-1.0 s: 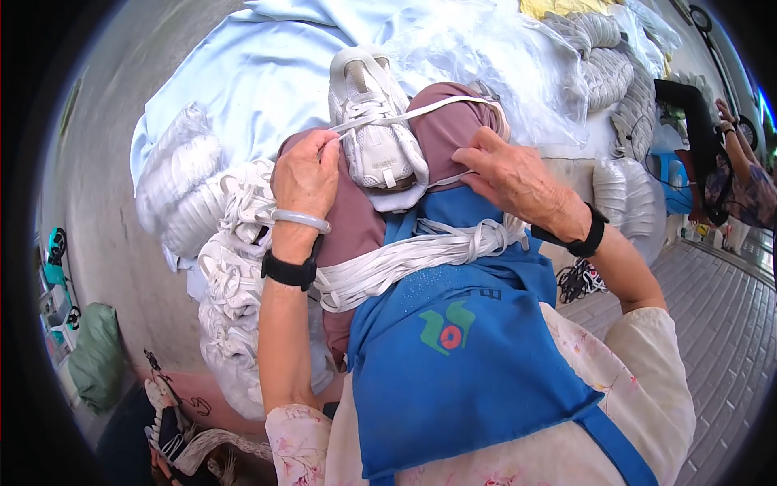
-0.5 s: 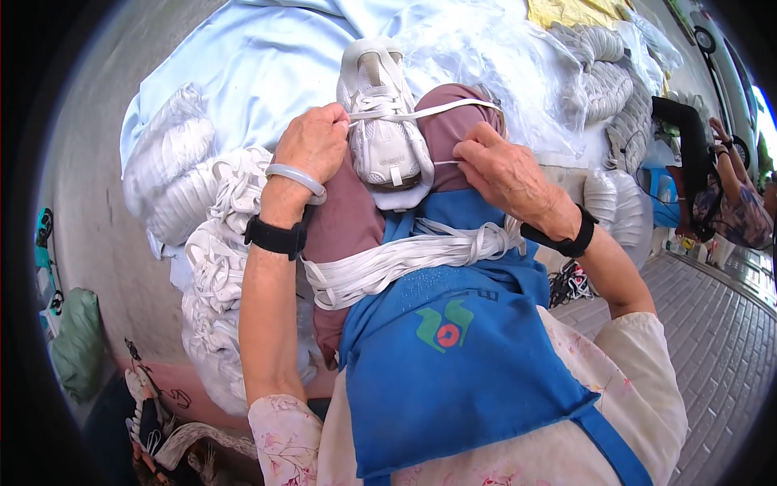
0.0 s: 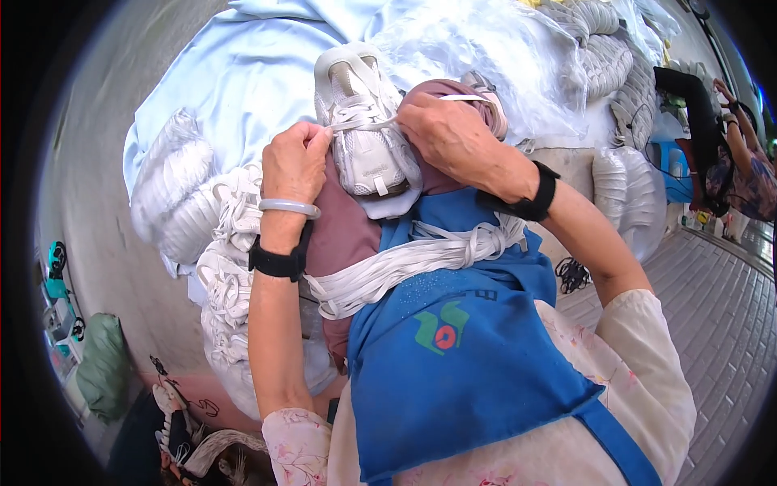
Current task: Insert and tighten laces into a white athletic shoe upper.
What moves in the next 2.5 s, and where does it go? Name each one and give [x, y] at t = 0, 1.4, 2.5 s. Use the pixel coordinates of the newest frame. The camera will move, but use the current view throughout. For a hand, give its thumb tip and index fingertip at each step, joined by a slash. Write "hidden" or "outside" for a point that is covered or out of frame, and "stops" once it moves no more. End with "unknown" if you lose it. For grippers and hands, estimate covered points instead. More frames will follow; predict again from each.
flat white shoelace: [378, 125] [348, 117] [373, 109]
left hand: [329, 134]/[325, 143] [332, 136]/[333, 130] [386, 124]/[378, 126]
right hand: [412, 128]/[409, 124] [381, 124]/[382, 121] [396, 137]/[396, 123]

